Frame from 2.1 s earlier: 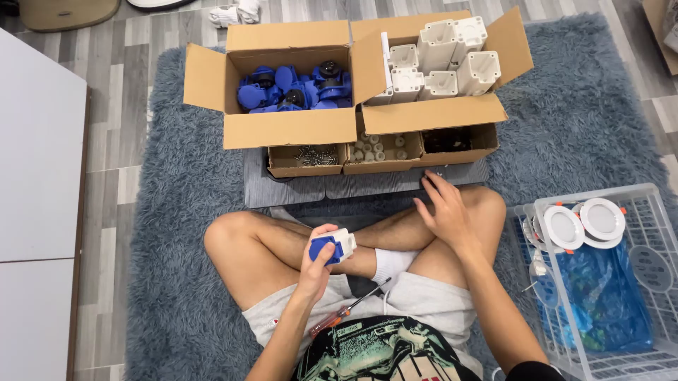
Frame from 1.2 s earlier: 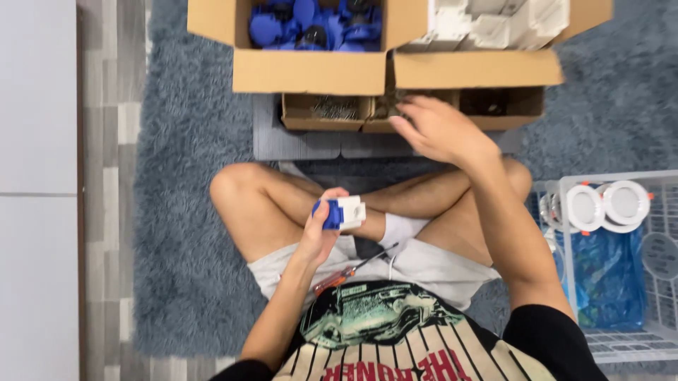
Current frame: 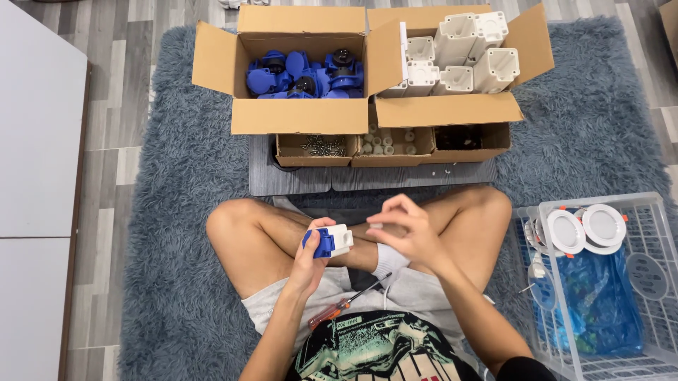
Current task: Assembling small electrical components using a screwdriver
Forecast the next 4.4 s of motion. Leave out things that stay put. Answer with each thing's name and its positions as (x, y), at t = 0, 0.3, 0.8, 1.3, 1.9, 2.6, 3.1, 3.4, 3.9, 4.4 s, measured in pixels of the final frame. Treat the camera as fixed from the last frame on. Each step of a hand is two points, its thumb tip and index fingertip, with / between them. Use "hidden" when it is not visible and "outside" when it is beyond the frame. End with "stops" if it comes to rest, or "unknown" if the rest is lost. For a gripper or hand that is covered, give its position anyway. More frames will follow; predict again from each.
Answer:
blue and white industrial socket: (328, 241) (329, 242) (334, 244) (347, 247) (364, 251) (348, 189) (357, 182) stops
orange-handled screwdriver: (344, 305) (344, 305) (344, 305) (344, 305) (344, 305) (344, 305) (337, 310) (326, 319) (379, 263) (368, 144)
white plastic cable gland: (376, 225) (358, 237) (358, 242) (368, 240) hidden hidden hidden hidden hidden hidden
left hand: (313, 227)/(332, 221) (319, 230)/(332, 223) (334, 235)/(340, 224) (364, 257)/(350, 231) (383, 265)/(367, 233) (354, 204)/(348, 171) (368, 192)/(353, 169) (367, 188)/(349, 168) (370, 189)/(349, 167) (375, 194)/(346, 165)
right hand: (371, 231)/(369, 221) (362, 245)/(359, 232) (361, 248)/(357, 243) (364, 245)/(366, 237) (374, 229)/(362, 235) (361, 298)/(356, 291) (346, 309)/(345, 299) (330, 322)/(327, 311) (374, 276)/(369, 261) (378, 150)/(394, 138)

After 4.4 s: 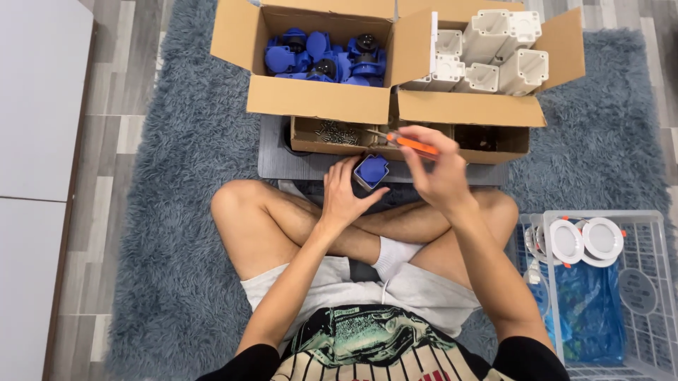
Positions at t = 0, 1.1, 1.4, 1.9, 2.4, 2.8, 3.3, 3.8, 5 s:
orange-handled screwdriver: (394, 139) (467, 162) (476, 165) (478, 170) (469, 180) (468, 177) (462, 141) (439, 145) (445, 148)
small metal screw: hidden (368, 143) (367, 147) (368, 157) (360, 168) (363, 181) (401, 169) hidden hidden
left hand: (386, 190)/(360, 157) (364, 146)/(365, 129) (370, 151)/(367, 136) (363, 160)/(359, 154) (358, 170)/(350, 164) (365, 184)/(355, 179) (385, 189)/(385, 161) (387, 189)/(385, 163) (389, 193)/(386, 166)
right hand: (402, 146)/(420, 135) (494, 160)/(518, 151) (507, 164)/(528, 155) (511, 169)/(532, 158) (503, 178)/(527, 164) (492, 173)/(533, 137) (468, 131)/(502, 96) (436, 141)/(450, 97) (405, 136)/(421, 98)

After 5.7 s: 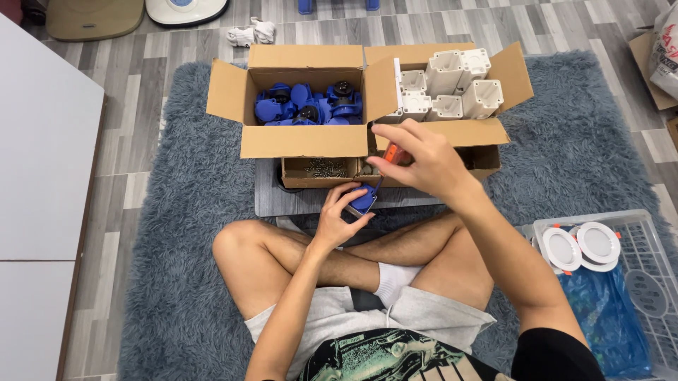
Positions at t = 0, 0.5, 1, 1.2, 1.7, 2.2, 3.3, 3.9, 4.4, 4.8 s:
blue and white industrial socket: (361, 200) (361, 200) (361, 200) (361, 200) (360, 201) (361, 200) (360, 198) (360, 191) (354, 187) (357, 195)
orange-handled screwdriver: (389, 161) (385, 168) (385, 168) (382, 175) (386, 166) (386, 164) (387, 168) (383, 151) (364, 155) (412, 179)
left hand: (374, 215)/(368, 190) (373, 214)/(367, 189) (373, 215)/(366, 190) (373, 215)/(367, 190) (373, 215)/(366, 190) (374, 215)/(367, 189) (372, 215)/(364, 188) (361, 207)/(357, 183) (371, 205)/(350, 183) (336, 198)/(321, 179)
right hand: (373, 159)/(371, 126) (389, 166)/(367, 126) (396, 168)/(366, 125) (394, 168)/(367, 125) (372, 167)/(364, 129) (372, 164)/(366, 134) (374, 169)/(389, 137) (397, 155)/(419, 143) (366, 162)/(380, 152) (441, 181)/(462, 176)

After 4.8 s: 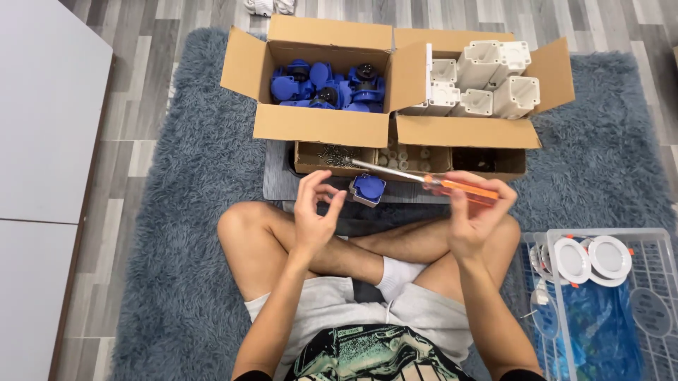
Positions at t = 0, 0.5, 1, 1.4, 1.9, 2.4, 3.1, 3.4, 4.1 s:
orange-handled screwdriver: (429, 182) (437, 226) (433, 234) (429, 236) (432, 231) (442, 181) (419, 150) (408, 153) (404, 161)
small metal screw: (349, 160) (348, 220) (344, 235) (345, 241) (355, 252) (389, 213) hidden hidden hidden
left hand: (345, 192)/(331, 171) (349, 224)/(351, 211) (341, 239)/(345, 230) (342, 245)/(347, 240) (358, 254)/(361, 248) (373, 217)/(369, 195) (380, 202)/(365, 178) stops
right hand: (460, 187)/(484, 184) (473, 229)/(492, 222) (465, 235)/(484, 225) (457, 237)/(478, 224) (463, 227)/(493, 188) (462, 172)/(494, 131) (427, 142)/(448, 102) (411, 143)/(413, 98) (421, 153)/(402, 102)

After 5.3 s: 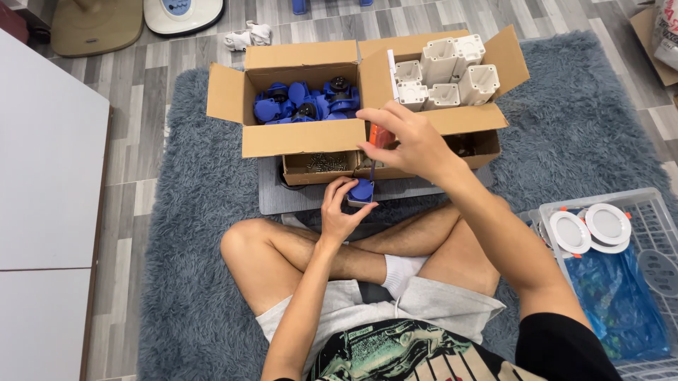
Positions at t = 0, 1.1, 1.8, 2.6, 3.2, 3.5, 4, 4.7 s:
right hand: (361, 143)/(357, 112) (375, 147)/(352, 112) (366, 144)/(349, 116) (357, 146)/(352, 111) (366, 143)/(359, 118) (369, 147)/(349, 113) (365, 141)/(359, 114) (374, 157)/(373, 124)

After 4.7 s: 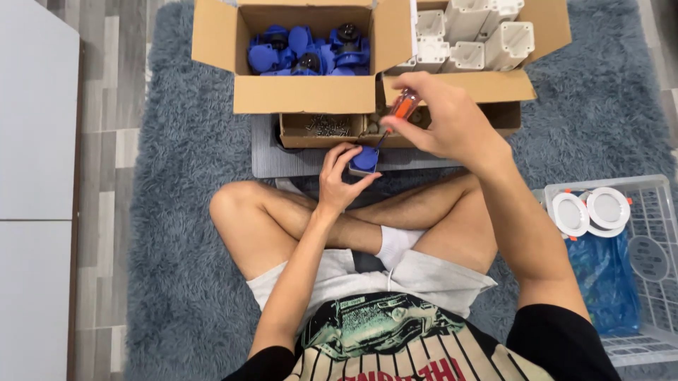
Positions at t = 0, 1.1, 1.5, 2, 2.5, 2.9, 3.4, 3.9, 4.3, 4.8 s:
orange-handled screwdriver: (393, 120) (407, 127) (376, 113) (378, 111) (432, 153) (425, 189) (420, 215) (428, 231) (439, 220) (429, 135)
small metal screw: hidden hidden hidden hidden (335, 147) (343, 189) (346, 225) (371, 240) (395, 255) (387, 168)
left hand: (378, 172)/(360, 148) (377, 173)/(359, 150) (369, 169)/(361, 148) (375, 174)/(346, 154) (331, 174)/(320, 148) (338, 194)/(340, 182) (339, 230)/(344, 225) (364, 263)/(367, 256) (376, 227)/(371, 209) (379, 181)/(368, 156)
right hand: (387, 121)/(391, 81) (422, 120)/(466, 86) (382, 117)/(400, 99) (385, 116)/(393, 101) (468, 155)/(492, 144) (456, 189)/(476, 176) (445, 220)/(462, 197) (446, 227)/(468, 194) (448, 214)/(471, 175) (437, 121)/(473, 75)

